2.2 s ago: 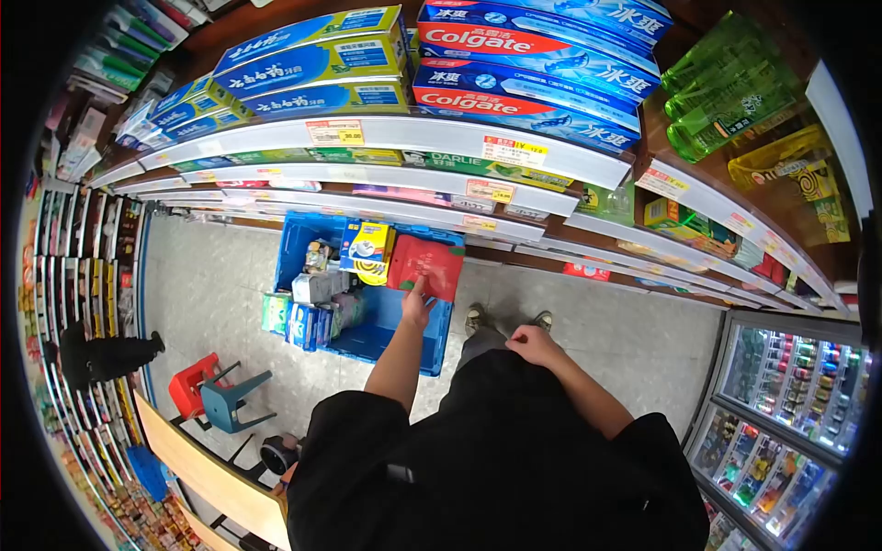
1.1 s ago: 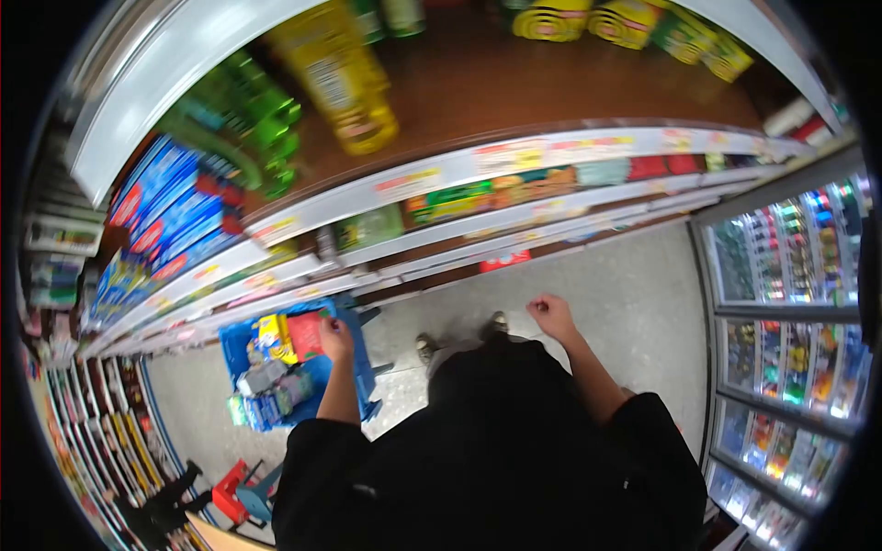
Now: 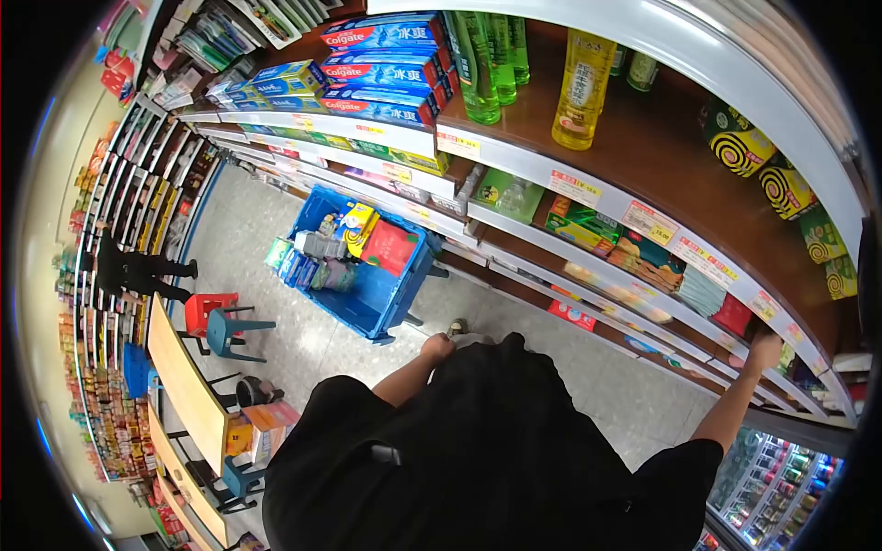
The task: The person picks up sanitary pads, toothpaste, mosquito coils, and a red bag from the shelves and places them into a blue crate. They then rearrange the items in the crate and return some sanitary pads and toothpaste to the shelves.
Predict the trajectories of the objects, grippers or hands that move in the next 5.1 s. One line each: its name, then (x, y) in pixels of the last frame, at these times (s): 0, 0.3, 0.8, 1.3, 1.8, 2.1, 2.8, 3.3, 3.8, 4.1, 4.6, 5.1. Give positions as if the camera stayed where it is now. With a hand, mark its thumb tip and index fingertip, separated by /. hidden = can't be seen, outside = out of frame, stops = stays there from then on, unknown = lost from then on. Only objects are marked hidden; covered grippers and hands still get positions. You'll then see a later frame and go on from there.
red pouch with green leaf print: (757, 329) (743, 341) (454, 279) (363, 245) (386, 245) stops
left hand: (452, 343)/(448, 343) (458, 335)/(457, 333) (458, 314)/(469, 306) (360, 251)/(365, 249) (380, 245)/(390, 250) (386, 243)/(393, 272) (415, 295)/(409, 298) (447, 338)/(442, 336) (521, 350)/(517, 344) (534, 359)/(532, 353) (479, 343)/(473, 338) (478, 349)/(473, 344)
right hand: (767, 319)/(778, 322) (734, 364)/(742, 362) (467, 308)/(471, 304) (378, 311)/(382, 297) (406, 313)/(413, 304) (413, 315)/(420, 307) (490, 338)/(498, 338) (547, 416)/(550, 419) (550, 418)/(551, 422) (650, 392)/(649, 392) (730, 312)/(758, 316) (767, 322)/(771, 321)

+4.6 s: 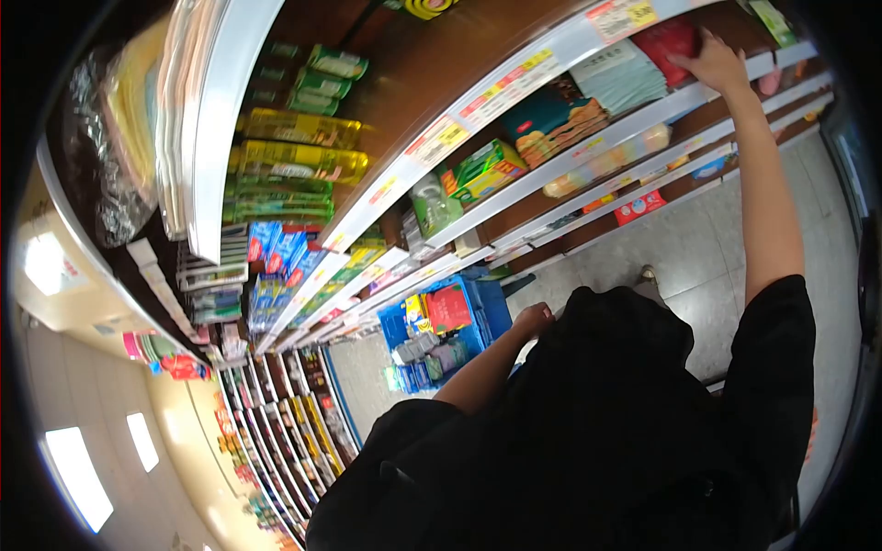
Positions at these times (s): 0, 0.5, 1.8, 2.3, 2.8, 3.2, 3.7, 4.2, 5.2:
bunch of red pouches: (668, 48) (697, 39) (429, 320) (443, 309) stops
left hand: (551, 318)/(546, 318) (554, 322)/(549, 322) (421, 326)/(424, 321) (467, 336)/(470, 341) (518, 325)/(515, 325) (539, 334)/(535, 332) (571, 312)/(568, 313) (524, 361)/(526, 362) (498, 314)/(500, 311)
right hand: (675, 58)/(701, 25) (719, 18)/(722, 11) (482, 339)/(489, 329) (548, 323)/(557, 315) (596, 319)/(603, 314) (641, 287)/(649, 284) (649, 286)/(655, 284) (632, 304)/(641, 299) (584, 331)/(596, 328)

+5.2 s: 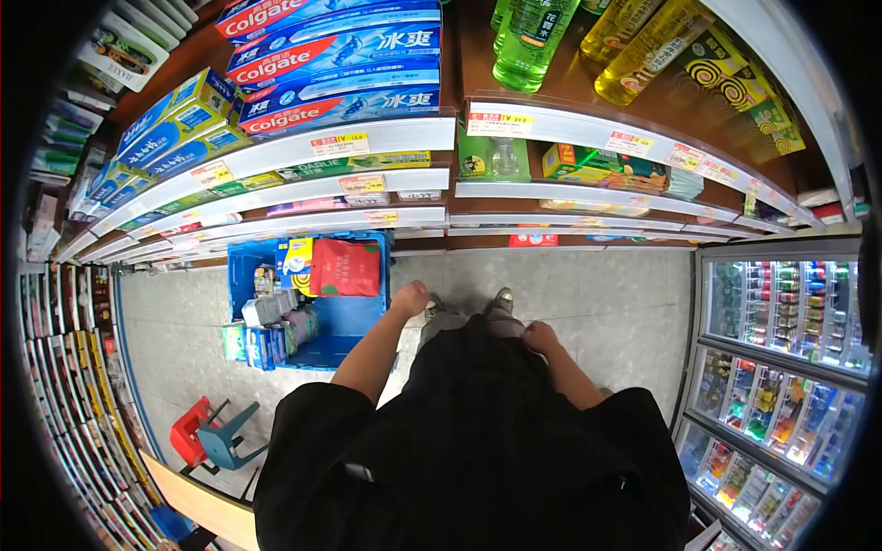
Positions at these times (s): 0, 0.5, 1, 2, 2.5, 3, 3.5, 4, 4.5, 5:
left hand: (427, 294)/(423, 292) (449, 329)/(443, 331) (489, 316)/(483, 316) (474, 346)/(466, 343) (380, 426)/(373, 426) (410, 395)/(406, 396) (432, 381)/(425, 379) (398, 421)/(397, 418) (358, 470)/(358, 471) (376, 464)/(375, 461)
right hand: (521, 333)/(527, 333) (550, 317)/(552, 316) (577, 322)/(580, 321) (559, 334)/(561, 334) (486, 379)/(490, 373) (478, 375)/(482, 369) (525, 361)/(530, 357) (499, 368)/(503, 364) (416, 427)/(418, 420) (390, 430)/(392, 423)

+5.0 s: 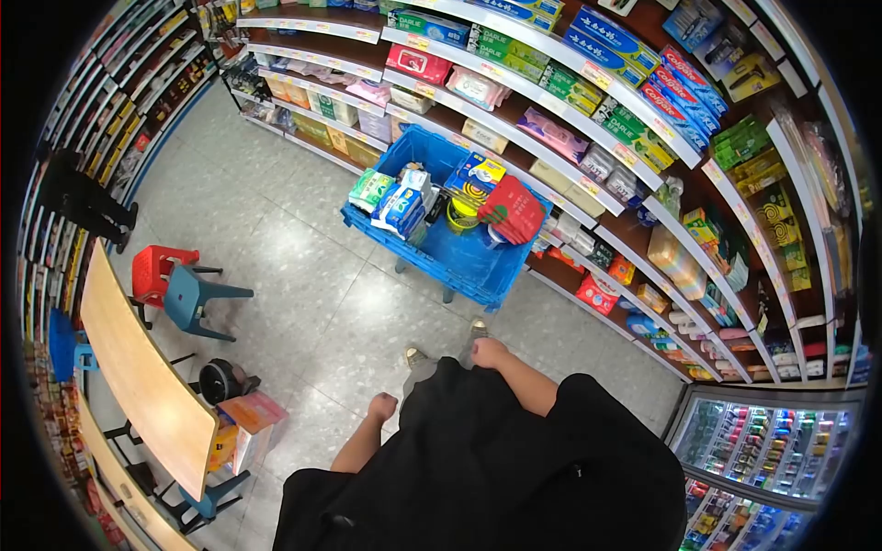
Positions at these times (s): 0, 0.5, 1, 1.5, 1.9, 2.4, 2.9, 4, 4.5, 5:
blue and yellow-green toothpaste box: (616, 30) (616, 30) (616, 30) (616, 30) (632, 33) (539, 188) (491, 256) (497, 262) stops
left hand: (393, 403)/(390, 401) (392, 368)/(381, 365) (641, 300)/(633, 298) (670, 79)/(692, 64) (644, 44)/(656, 33) (546, 179)/(535, 181) (495, 257)/(476, 252) (491, 264)/(482, 265) (567, 113)/(572, 103) (705, 87)/(714, 69)
right hand: (473, 357)/(475, 352) (538, 354)/(541, 352) (593, 386)/(594, 390) (586, 351)/(585, 355) (602, 329)/(604, 334) (590, 356)/(590, 361) (590, 348)/(592, 350) (575, 331)/(577, 332) (584, 325)/(585, 326) (594, 352)/(595, 355)

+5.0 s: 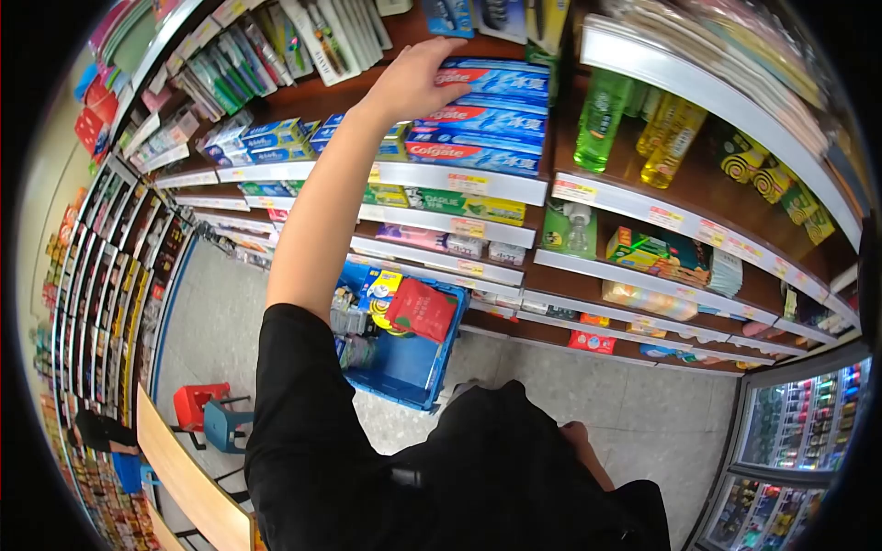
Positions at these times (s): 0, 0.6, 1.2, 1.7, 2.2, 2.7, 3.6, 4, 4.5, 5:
blue and red Colgate toothpaste box: (489, 81) (482, 69) (356, 114) (393, 372) (431, 362) (436, 366) stops
left hand: (464, 83)/(463, 44) (442, 80)/(449, 52) (346, 153)/(333, 139) (392, 369)/(383, 380) (431, 368)/(417, 366) (435, 368)/(429, 373) (434, 374)/(432, 377) (420, 312)/(419, 308) (490, 135)/(486, 88) (454, 140)/(467, 109)
right hand: (557, 429)/(564, 429) (558, 441)/(562, 445) (559, 425)/(561, 425) (555, 420)/(556, 421) (549, 445)/(555, 445) (546, 447)/(553, 452) (557, 436)/(561, 439) (559, 427)/(562, 428) (553, 416)/(558, 414) (559, 445)/(562, 446)

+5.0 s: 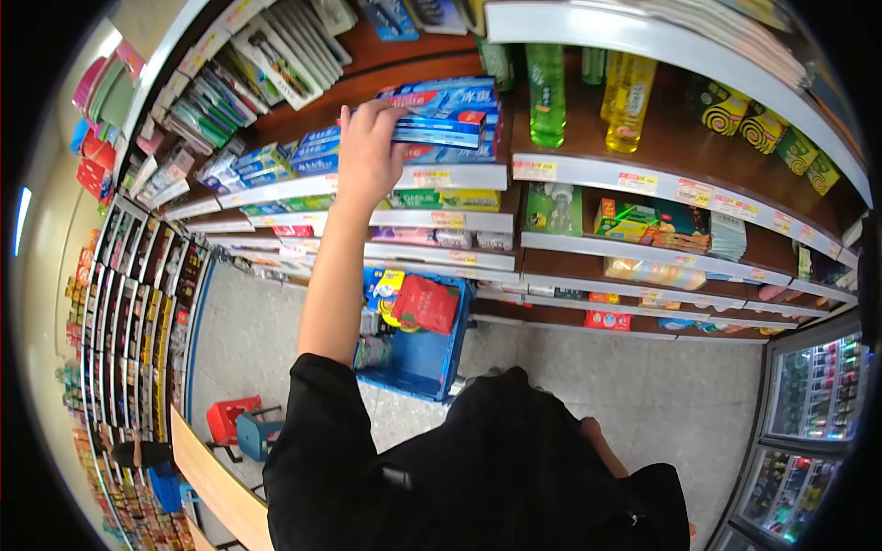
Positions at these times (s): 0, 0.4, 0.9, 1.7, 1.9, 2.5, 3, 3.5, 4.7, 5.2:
blue and red Colgate toothpaste box: (420, 127) (395, 316) (437, 365) (438, 357) (438, 357) hidden hidden hidden hidden hidden
blue and red Colgate toothpaste box: (438, 85) hidden hidden hidden hidden (445, 82) (384, 327) (416, 361) (439, 357) (446, 359)
left hand: (400, 143)/(403, 112) (393, 331)/(384, 314) (438, 358)/(432, 366) (431, 346)/(431, 345) (419, 297)/(419, 295) (428, 100)/(424, 74) (380, 329)/(373, 313) (416, 360)/(411, 363) (438, 358)/(425, 353) (447, 363)/(439, 354)
right hand: (575, 428)/(579, 429) (569, 418)/(574, 417) (569, 418)/(571, 419) (574, 426)/(574, 425) (566, 416)/(567, 414) (573, 419)/(575, 419) (563, 396)/(569, 395) (545, 386)/(548, 385) (554, 415)/(557, 414) (558, 412)/(561, 413)

